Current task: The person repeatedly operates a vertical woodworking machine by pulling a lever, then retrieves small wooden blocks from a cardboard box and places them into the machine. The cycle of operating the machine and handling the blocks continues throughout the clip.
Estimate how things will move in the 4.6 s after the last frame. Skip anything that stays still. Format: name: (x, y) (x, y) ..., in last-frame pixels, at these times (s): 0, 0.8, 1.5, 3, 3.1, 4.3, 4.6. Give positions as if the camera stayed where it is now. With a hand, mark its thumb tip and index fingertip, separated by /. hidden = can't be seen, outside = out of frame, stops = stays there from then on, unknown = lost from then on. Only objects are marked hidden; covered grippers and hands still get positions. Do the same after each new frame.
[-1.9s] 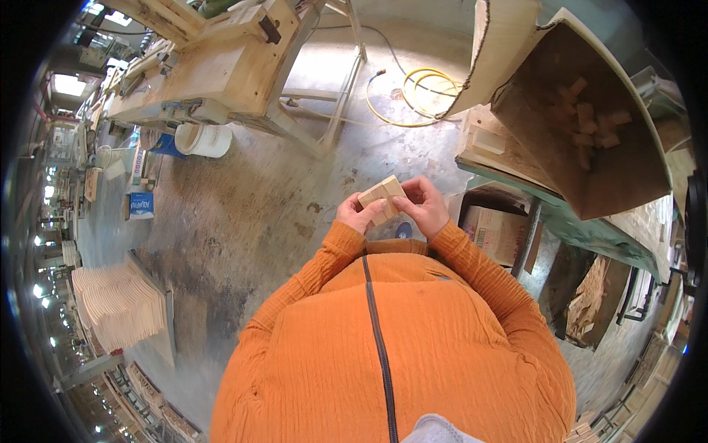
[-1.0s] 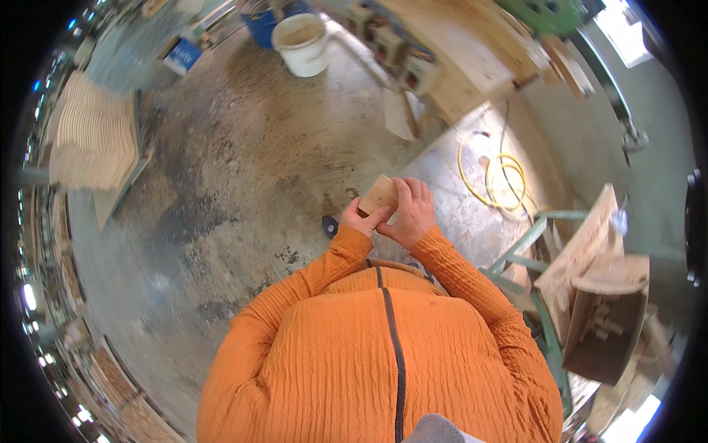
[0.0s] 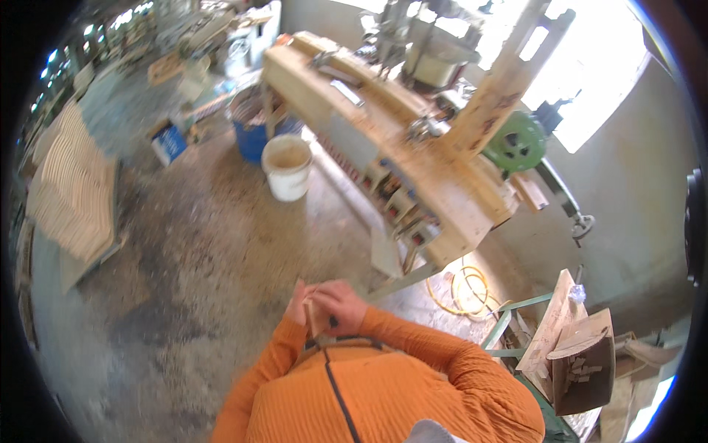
stack of small wooden blocks: (317, 315) outside (555, 11) hidden hidden hidden hidden
left hand: (297, 278)/(327, 284) (316, 232)/(320, 233) (316, 243)/(318, 241) (313, 316)/(316, 315) (313, 315)/(316, 314) (455, 347)/(453, 346) (478, 366)/(474, 363)
right hand: (328, 326)/(313, 294) outside (554, 8)/outside (331, 338)/(324, 326) (331, 338)/(323, 326) (565, 364)/(565, 359) (569, 351)/(575, 346)

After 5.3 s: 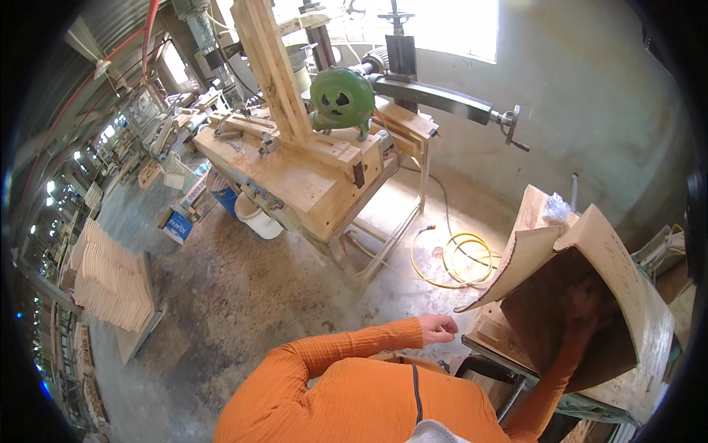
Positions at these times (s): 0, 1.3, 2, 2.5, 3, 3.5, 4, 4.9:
stack of small wooden blocks: hidden (462, 325) (438, 333) (435, 327) (461, 334) (449, 335) (438, 317) (424, 330)
left hand: (452, 338)/(454, 332) (462, 337)/(466, 321) (439, 337)/(448, 324) (439, 339)/(446, 324) (464, 346)/(468, 330) (454, 341)/(458, 324) (444, 325)/(443, 311) (424, 337)/(429, 314)
right hand: (568, 301)/(576, 291) (470, 337)/(476, 323) (581, 279)/(587, 271) (562, 304)/(576, 291) (470, 352)/(479, 337) (461, 342)/(470, 327) (443, 337)/(459, 317) (425, 340)/(442, 315)

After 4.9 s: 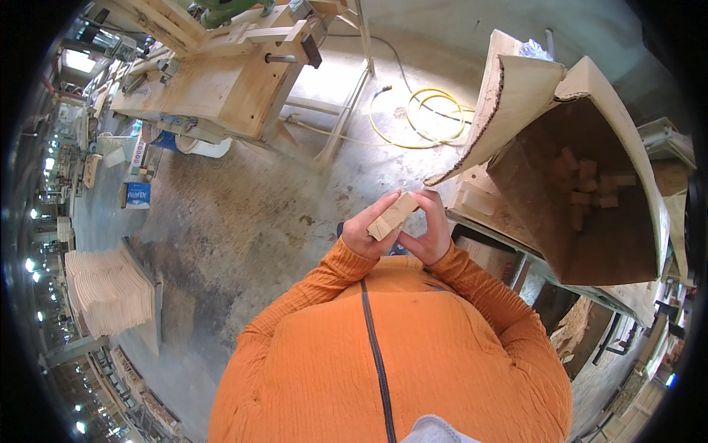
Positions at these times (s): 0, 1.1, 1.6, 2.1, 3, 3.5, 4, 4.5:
stack of small wooden blocks: (393, 216) (386, 208) (331, 193) (220, 223) (79, 86) hidden hidden hidden
left hand: (395, 225)/(393, 194) (378, 200)/(374, 194) (338, 196)/(329, 192) (228, 224)/(230, 224) (197, 284)/(199, 283) (184, 248)/(189, 249) (193, 241)/(197, 241) (195, 248)/(199, 247)
right hand: (397, 228)/(411, 194) (388, 227)/(403, 199) (337, 215)/(342, 173) (229, 237)/(210, 208) (85, 87)/(76, 77) unknown

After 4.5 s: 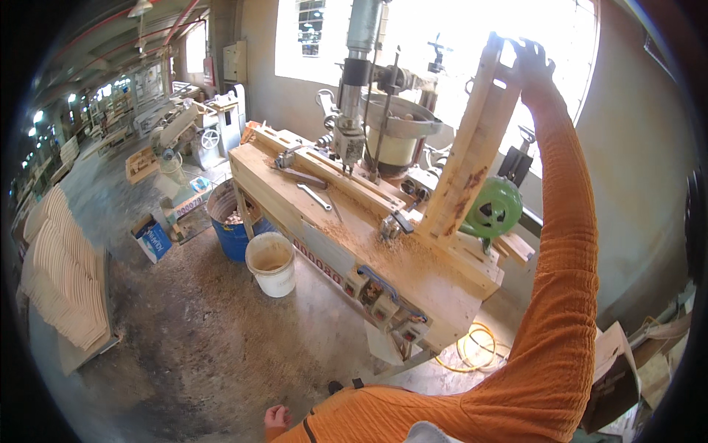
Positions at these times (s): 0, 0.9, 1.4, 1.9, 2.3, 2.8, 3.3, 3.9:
stack of small wooden blocks: hidden hidden hidden hidden (590, 391) (549, 411) (522, 422) (506, 438)
left hand: (280, 405)/(281, 405) (320, 425)/(312, 420) (423, 433)/(417, 425) (457, 438)/(450, 436) (544, 429)/(544, 415) (554, 415)/(552, 405) (530, 421)/(523, 416) outside/(507, 434)
right hand: (500, 67)/(510, 38) (559, 389)/(560, 385) (598, 387)/(609, 376) (601, 374)/(613, 368) (590, 392)/(605, 376) (589, 378)/(593, 372) (589, 379)/(589, 375) outside/(518, 436)

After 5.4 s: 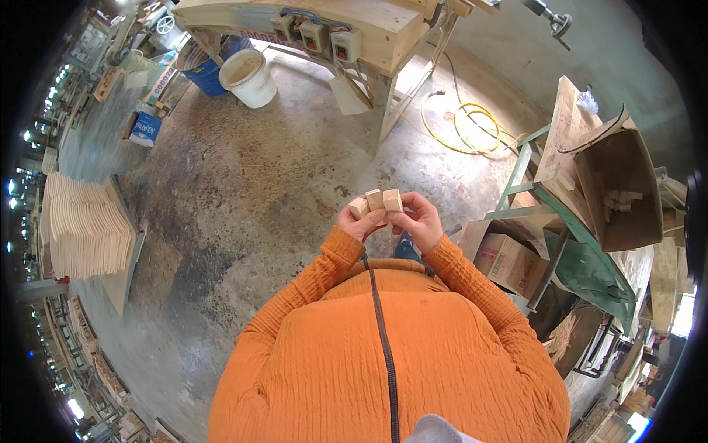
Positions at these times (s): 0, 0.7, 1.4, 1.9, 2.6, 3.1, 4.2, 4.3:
stack of small wooden blocks: (376, 204) (375, 224) (366, 208) (387, 201) (382, 222) (400, 219) (359, 111) (360, 109)
left hand: (379, 211)/(377, 196) (381, 229)/(379, 211) (374, 219)/(371, 204) (364, 213)/(369, 200) (378, 240)/(375, 212) (392, 227)/(389, 207) (359, 120)/(355, 100) (359, 119)/(355, 99)
right hand: (393, 215)/(395, 203) (393, 231)/(397, 208) (380, 225)/(386, 202) (402, 203)/(408, 186) (391, 236)/(404, 210) (404, 227)/(415, 204) (370, 120)/(371, 102) (370, 119)/(370, 102)

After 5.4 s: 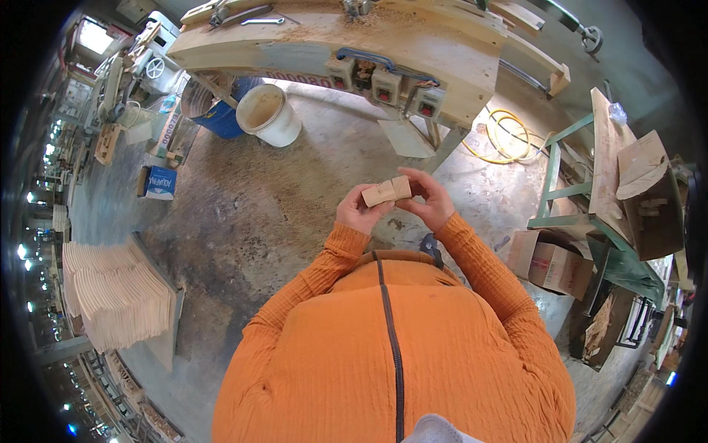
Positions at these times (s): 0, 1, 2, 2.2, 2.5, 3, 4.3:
stack of small wooden blocks: (386, 192) (346, 211) (343, 243) (345, 240) (346, 228) (344, 225) (304, 110)
left hand: (389, 205)/(380, 188) (352, 215)/(349, 212) (325, 203)/(356, 220) (331, 204)/(356, 219) (348, 223)/(353, 223) (353, 229)/(348, 214) (314, 116)/(306, 113)
right hand: (400, 204)/(401, 178) (351, 232)/(356, 196) (349, 262)/(340, 221) (350, 258)/(343, 218) (353, 248)/(348, 211) (351, 245)/(348, 208) (315, 125)/(308, 83)

